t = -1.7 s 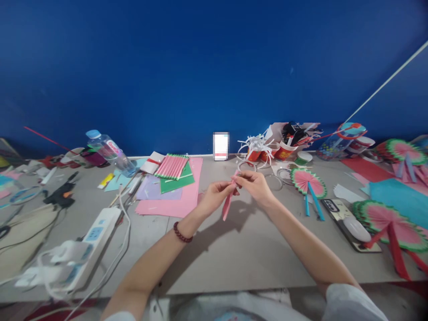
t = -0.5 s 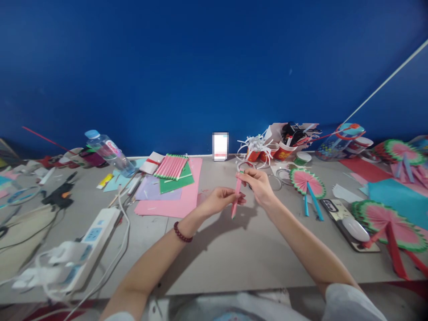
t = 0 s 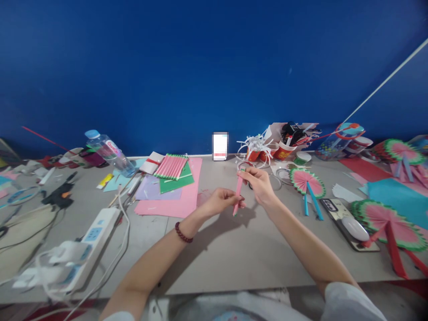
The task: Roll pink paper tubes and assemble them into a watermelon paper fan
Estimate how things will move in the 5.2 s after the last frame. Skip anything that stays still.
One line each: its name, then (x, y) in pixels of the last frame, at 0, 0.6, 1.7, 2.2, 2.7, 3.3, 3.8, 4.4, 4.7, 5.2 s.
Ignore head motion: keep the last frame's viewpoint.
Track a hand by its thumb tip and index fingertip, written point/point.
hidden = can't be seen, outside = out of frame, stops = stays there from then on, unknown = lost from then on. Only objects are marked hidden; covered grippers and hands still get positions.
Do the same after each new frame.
pink pleated paper with green edges: (238, 193) (240, 189) (243, 187) (243, 188) (242, 187) (248, 187) (248, 188) (244, 183) (240, 179) (229, 178)
left hand: (245, 197)/(245, 202) (247, 201)/(246, 198) (247, 204)/(250, 204) (248, 204)/(249, 208) (247, 204)/(250, 204) (250, 205)/(250, 193) (246, 209)/(254, 198) (233, 197)/(236, 187) (225, 184)/(232, 184) (223, 175)/(223, 169)
right hand: (238, 172)/(245, 181) (241, 170)/(246, 179) (245, 167)/(250, 176) (244, 167)/(248, 176) (244, 167)/(248, 175) (249, 162)/(253, 171) (251, 162)/(255, 172) (251, 163)/(253, 162) (255, 164)/(255, 167) (238, 182)/(234, 183)

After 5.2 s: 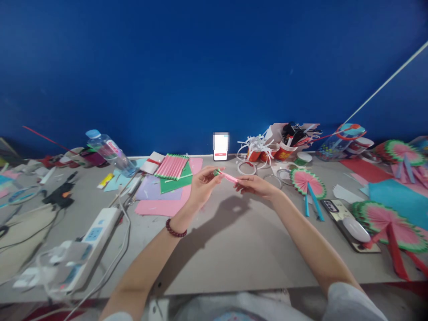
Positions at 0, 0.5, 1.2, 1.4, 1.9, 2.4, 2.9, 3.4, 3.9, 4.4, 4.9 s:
pink pleated paper with green edges: (230, 178) (229, 172) (229, 185) (228, 185) (229, 181) (229, 185) (232, 190) (223, 176) (224, 185) (224, 182) (226, 189)
left hand: (224, 176)/(224, 169) (227, 185)/(230, 179) (228, 186)/(226, 188) (229, 186)/(227, 186) (228, 185)/(230, 186) (230, 186)/(232, 188) (228, 180)/(226, 180) (213, 167)/(210, 164) (223, 176)/(217, 172) (222, 172)/(219, 171) (226, 178)/(226, 177)
right hand: (239, 182)/(234, 183) (236, 181)/(235, 164) (233, 188)/(231, 186) (235, 187)/(230, 187) (233, 188)/(231, 183) (234, 187)/(231, 188) (231, 189)/(229, 171) (227, 188)/(223, 185) (226, 189)/(223, 189) (227, 187)/(224, 187) (226, 187)/(224, 181)

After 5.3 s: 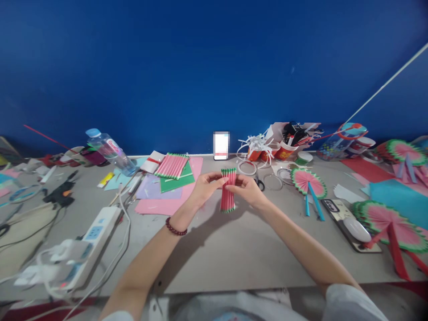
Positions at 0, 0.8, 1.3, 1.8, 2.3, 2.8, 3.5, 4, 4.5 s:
pink pleated paper with green edges: (228, 190) (229, 190) (231, 189) (231, 189) (231, 188) (225, 191) (221, 195) (220, 199) (220, 201)
left hand: (228, 179)/(228, 178) (227, 178)/(227, 178) (230, 180)/(226, 176) (228, 178)/(226, 175) (228, 181)/(227, 177) (229, 181)/(229, 180) (228, 183)/(231, 182) (232, 191)/(234, 193) (234, 197)/(235, 193)
right hand: (227, 187)/(224, 180) (228, 186)/(225, 180) (227, 186)/(225, 181) (228, 185)/(226, 179) (230, 183)/(227, 177) (227, 185)/(224, 180) (236, 176)/(234, 175) (239, 190)/(238, 189) (238, 185)/(237, 188)

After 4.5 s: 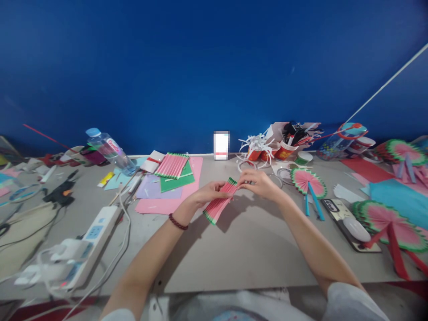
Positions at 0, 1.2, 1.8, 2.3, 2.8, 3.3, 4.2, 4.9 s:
pink pleated paper with green edges: (220, 201) (228, 187) (228, 185) (228, 185) (229, 186) (230, 187) (225, 181) (224, 180)
left hand: (234, 196)/(235, 193) (231, 180)/(229, 176) (229, 177)/(228, 176) (229, 177)/(228, 176) (231, 180)/(230, 177) (232, 180)/(232, 179) (223, 173)/(223, 171) (220, 172)/(221, 170)
right hand: (238, 184)/(237, 187) (234, 179)/(231, 179) stops

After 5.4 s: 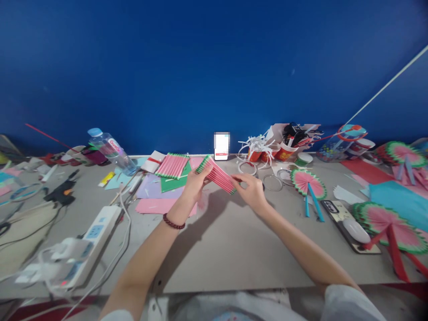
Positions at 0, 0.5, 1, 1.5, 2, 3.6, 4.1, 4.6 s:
pink pleated paper with green edges: (218, 176) (215, 174) (214, 177) (222, 181) (226, 191) (229, 188) (235, 183) (241, 196)
pink pleated paper with green edges: (173, 166) (173, 166) (173, 166) (173, 166) (173, 166) (178, 165) (184, 150) (217, 194)
left hand: (213, 167)/(212, 169) (210, 166)/(208, 167) (212, 167)/(212, 168) (220, 171)/(221, 173) (225, 179)/(223, 185) (176, 170)/(169, 162) (178, 157)/(171, 147) (202, 192)/(203, 183)
right hand: (234, 180)/(230, 178) (232, 182)/(226, 178) (231, 187)/(223, 179) (220, 194)/(224, 175) (220, 194)/(220, 190) (225, 186)/(225, 187) (229, 181)/(229, 181) (237, 191)/(238, 183)

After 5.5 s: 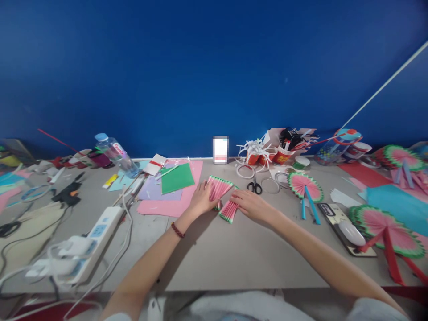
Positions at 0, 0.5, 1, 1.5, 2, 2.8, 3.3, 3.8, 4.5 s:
pink pleated paper with green edges: (231, 208) (228, 206) (230, 208) (233, 213) (238, 216) (240, 221) stops
thin white tape roll: (245, 171) (245, 171) (245, 171) (245, 171) (245, 171) (245, 171) (245, 171) (244, 172) (223, 187)
left hand: (218, 199)/(215, 183) (223, 205)/(224, 190) (232, 210)/(226, 191) (228, 205)/(227, 192) (228, 209)/(236, 199) (230, 212)/(237, 198) (224, 203)/(231, 199) (224, 201)/(226, 199) (217, 192)/(217, 184)
right hand: (238, 206)/(228, 202) (229, 206)/(229, 196) (230, 210)/(229, 199) (238, 219)/(230, 205) (242, 234)/(234, 217) (247, 244)/(237, 224) (253, 210)/(247, 204) (249, 179)/(247, 179) (232, 189)/(231, 191)

